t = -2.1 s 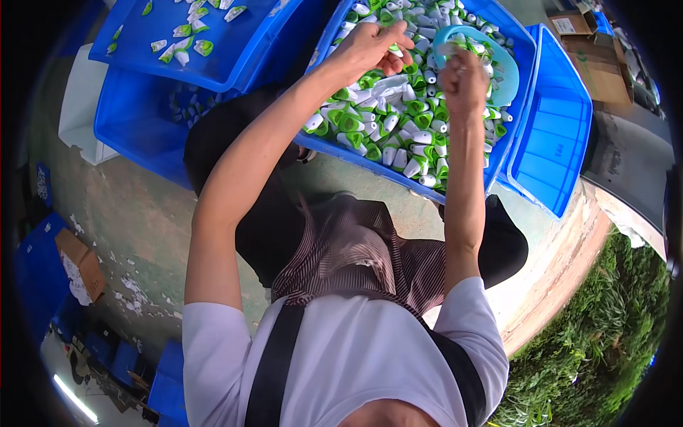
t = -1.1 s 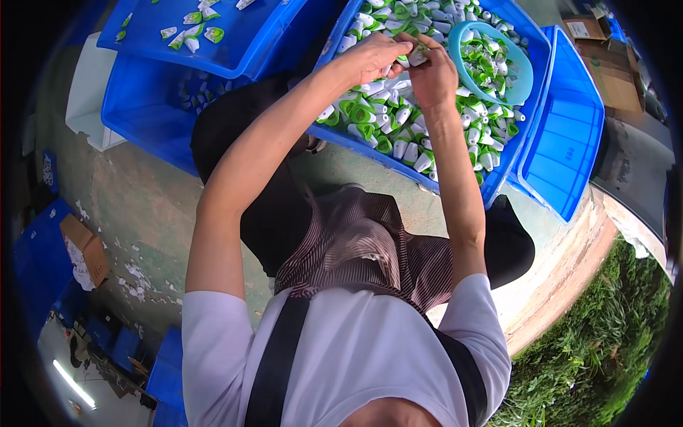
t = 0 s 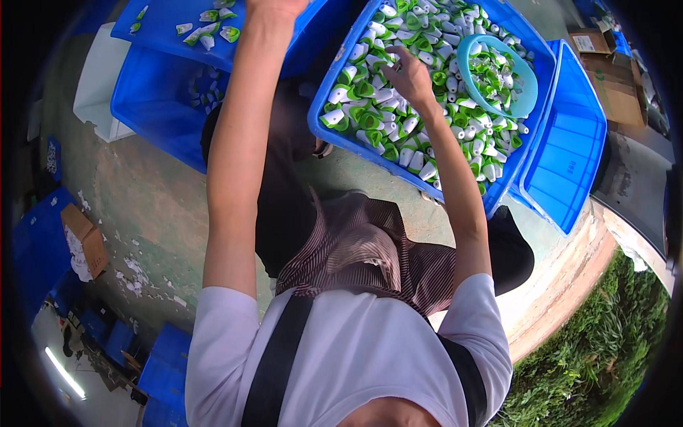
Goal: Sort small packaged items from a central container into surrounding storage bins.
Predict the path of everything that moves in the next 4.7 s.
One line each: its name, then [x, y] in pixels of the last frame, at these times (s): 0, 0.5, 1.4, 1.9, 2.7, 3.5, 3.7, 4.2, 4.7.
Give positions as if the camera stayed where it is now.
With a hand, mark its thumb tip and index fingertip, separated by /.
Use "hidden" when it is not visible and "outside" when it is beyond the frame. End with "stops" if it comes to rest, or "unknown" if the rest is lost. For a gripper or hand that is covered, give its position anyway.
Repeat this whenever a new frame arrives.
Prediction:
small green and white packaged item: hidden hidden hidden hidden hidden hidden hidden [408, 40] [375, 19]
left hand: outside [431, 28]/[417, 38] [409, 20]/[391, 43] outside/[390, 21] outside/[390, 15] [391, 8]/[378, 15] [391, 9]/[379, 17] [410, 25]/[413, 38] [376, 2]/[391, 21]
right hand: [384, 66]/[390, 53] [423, 36]/[435, 34] [384, 72]/[388, 70] [369, 67]/[375, 65] [428, 44]/[409, 42] [371, 66]/[378, 53] [362, 61]/[380, 41] [404, 41]/[422, 32] [489, 60]/[495, 57]

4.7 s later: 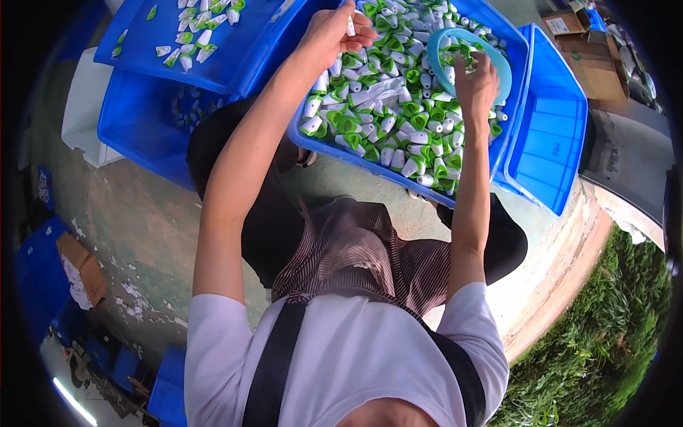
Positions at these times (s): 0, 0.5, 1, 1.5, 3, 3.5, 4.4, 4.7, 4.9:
small green and white packaged item: hidden hidden hidden hidden [393, 35] [361, 32] [387, 30] [407, 41] [393, 41]
left hand: [351, 10]/[366, 27] [380, 37]/[371, 59] [366, 28]/[372, 46] [366, 48]/[353, 67] outside/[345, 9] outside/[264, 2] [390, 16]/[393, 37] [409, 33]/[406, 59] [396, 18]/[406, 44]
right hand: [464, 56]/[470, 52] [380, 59]/[389, 60] [371, 69]/[378, 70] [354, 84]/[362, 74] [400, 29]/[388, 37] [384, 19]/[363, 23] [384, 29]/[392, 26] [412, 40]/[410, 47] [474, 48]/[474, 50]

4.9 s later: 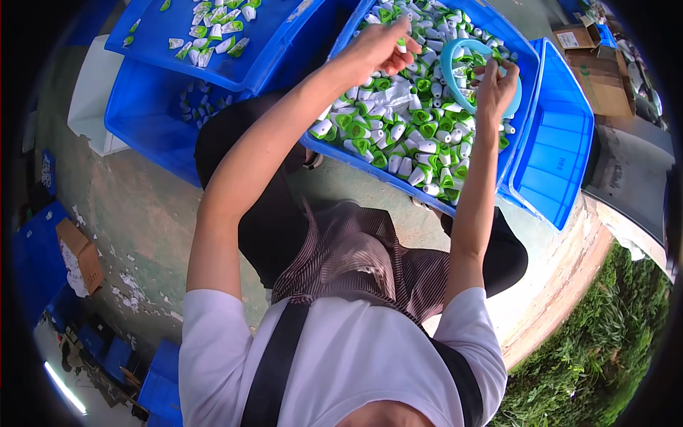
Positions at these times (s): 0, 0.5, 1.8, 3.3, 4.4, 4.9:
white plastic wrapper scrap: [396, 95] [396, 95] [408, 149] hidden hidden hidden
left hand: [405, 24]/[414, 50] [385, 21]/[390, 42] [404, 107]/[384, 102] [405, 67]/[393, 69] [355, 5]/[361, 13] [380, 24]/[379, 29]
right hand: [482, 56]/[481, 58] [400, 110]/[396, 97] [433, 155]/[431, 136] [431, 112]/[423, 118] [403, 13]/[386, 20] [358, 57]/[355, 47]

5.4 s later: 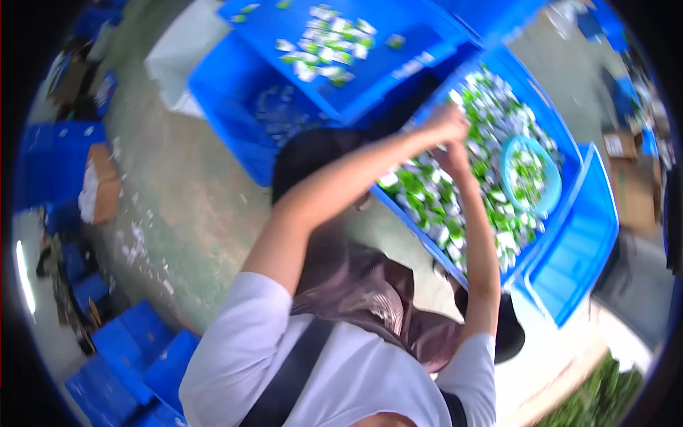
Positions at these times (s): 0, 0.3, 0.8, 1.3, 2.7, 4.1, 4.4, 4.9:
teal plastic bowl: [530, 176] [530, 176] [530, 176] [530, 176] [530, 176] [578, 249] [541, 258] [608, 226]
small green and white packaged item: hidden hidden hidden hidden [473, 154] [450, 167] [446, 167] hidden
left hand: [470, 133]/[463, 134] [460, 113]/[453, 114] [472, 131]/[466, 141] [478, 122]/[476, 151] [487, 134]/[469, 156] [470, 153]/[451, 172] stops
right hand: [435, 147]/[441, 132] [432, 149]/[435, 134] [479, 129]/[471, 128] [485, 134]/[481, 128] [478, 148]/[476, 148] [573, 267]/[568, 267] [537, 254]/[537, 257] [600, 241]/[593, 244]

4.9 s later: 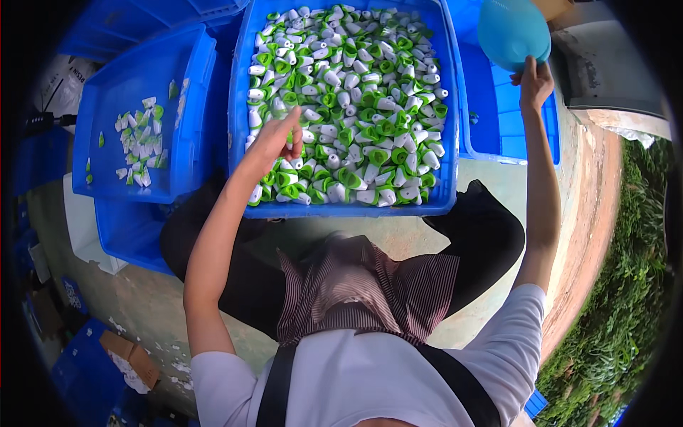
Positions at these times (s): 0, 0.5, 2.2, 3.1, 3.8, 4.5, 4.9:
teal plastic bowl: [513, 32] [380, 57] [360, 47] stops
small green and white packaged item: hidden hidden hidden hidden [331, 110] [297, 103] [267, 106]
left hand: [298, 109]/[293, 141] [301, 110]/[299, 146] [299, 99]/[312, 121] [287, 83]/[311, 95] [143, 107]/[161, 89] [281, 85]/[301, 97] [254, 81]/[280, 85]
right hand: [520, 54]/[516, 62] [414, 74]/[419, 87] [347, 92]/[343, 83] [303, 88]/[303, 105] [312, 91]/[311, 96] [296, 95]/[296, 93] [339, 54]/[340, 56]

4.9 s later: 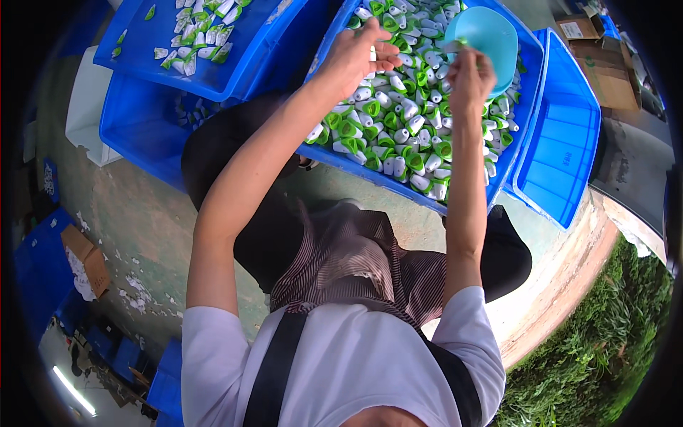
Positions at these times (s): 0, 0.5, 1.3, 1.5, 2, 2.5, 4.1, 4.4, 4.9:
small green and white packaged item: [372, 52] [369, 54] [364, 57] [360, 60] hidden hidden hidden hidden hidden
small green and white packaged item: hidden hidden hidden hidden hidden hidden [378, 10] [373, 25] [288, 6]
left hand: [378, 23]/[392, 40] [375, 46]/[381, 50] [364, 35]/[374, 49] [361, 36]/[371, 52] [395, 36]/[380, 64] outside [362, 21]/[368, 33] [366, 12]/[374, 28] outside
right hand: [462, 47]/[460, 48] [407, 47]/[415, 45] [398, 38]/[395, 27] [392, 46]/[393, 33] [386, 46]/[385, 42] [392, 23]/[397, 22] [367, 13]/[379, 4] [383, 29]/[382, 24] [485, 44]/[487, 46]

